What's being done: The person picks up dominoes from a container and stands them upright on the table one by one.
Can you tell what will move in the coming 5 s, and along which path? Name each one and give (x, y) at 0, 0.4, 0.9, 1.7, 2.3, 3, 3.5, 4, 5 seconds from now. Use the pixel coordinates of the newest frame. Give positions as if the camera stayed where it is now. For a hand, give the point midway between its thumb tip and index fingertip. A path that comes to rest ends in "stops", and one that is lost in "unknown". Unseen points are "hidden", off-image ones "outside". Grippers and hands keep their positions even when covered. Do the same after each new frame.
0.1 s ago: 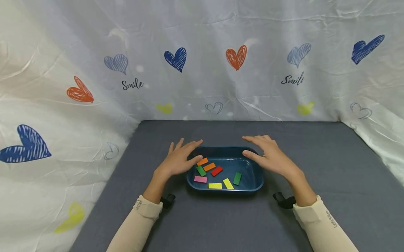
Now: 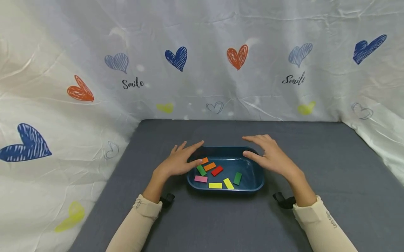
right hand: (242, 147) (238, 153) (223, 167) (208, 178) (208, 185) (210, 192) (212, 188) (214, 186) (215, 184)

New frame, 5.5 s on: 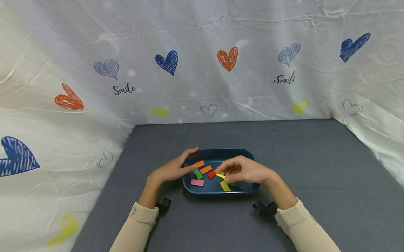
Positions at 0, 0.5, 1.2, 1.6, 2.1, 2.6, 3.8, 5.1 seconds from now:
yellow domino: (221, 176) (245, 151) (262, 149) (262, 152) stops
right hand: (220, 178) (243, 154) (260, 151) (260, 153) (260, 154) (259, 153) (226, 158) (218, 178)

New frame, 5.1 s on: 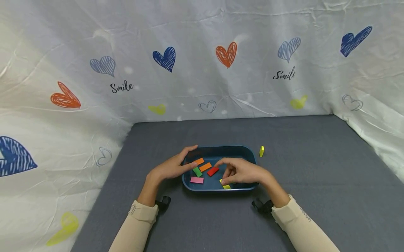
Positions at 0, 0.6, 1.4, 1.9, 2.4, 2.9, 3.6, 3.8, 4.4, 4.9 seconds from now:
yellow domino: (225, 184) (224, 185) (223, 188) (221, 188) (219, 188) (220, 188) (225, 180) (233, 171) (270, 144) (271, 146)
right hand: (217, 176) (214, 177) (213, 180) (214, 183) (217, 185) (218, 186) (224, 180) (232, 173) (267, 144) (269, 146)

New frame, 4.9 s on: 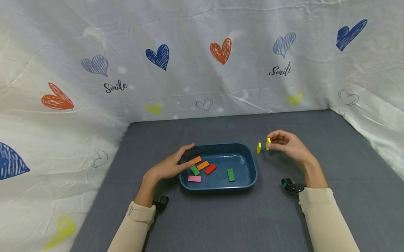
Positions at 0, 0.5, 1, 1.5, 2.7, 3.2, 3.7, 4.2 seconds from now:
right hand: (266, 143) (263, 147) (263, 147) (263, 147) (243, 142) (223, 164) (215, 171) (219, 174)

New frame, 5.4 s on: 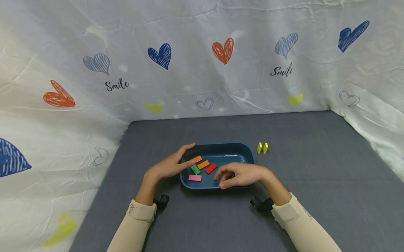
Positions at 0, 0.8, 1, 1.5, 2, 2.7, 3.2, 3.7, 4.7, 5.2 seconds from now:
green domino: hidden hidden (220, 184) (221, 183) (233, 166) (277, 140) (272, 146) stops
right hand: (216, 184) (216, 182) (217, 182) (219, 183) (232, 168) (273, 140) (269, 145) (268, 146) (269, 140) (239, 143)

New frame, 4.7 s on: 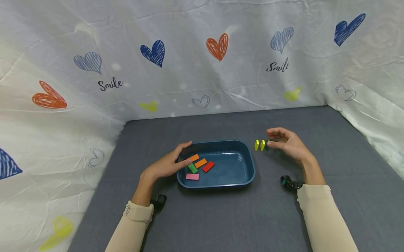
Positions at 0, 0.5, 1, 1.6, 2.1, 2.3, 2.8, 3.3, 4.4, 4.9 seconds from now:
red domino: (208, 167) (208, 167) (208, 167) (208, 167) (208, 168) (211, 171) (213, 174) (214, 182) hidden (212, 184)
right hand: (265, 137) (235, 141) (210, 163) (207, 166) (205, 173) (205, 172) (209, 173) (205, 177) (206, 182) (209, 181)

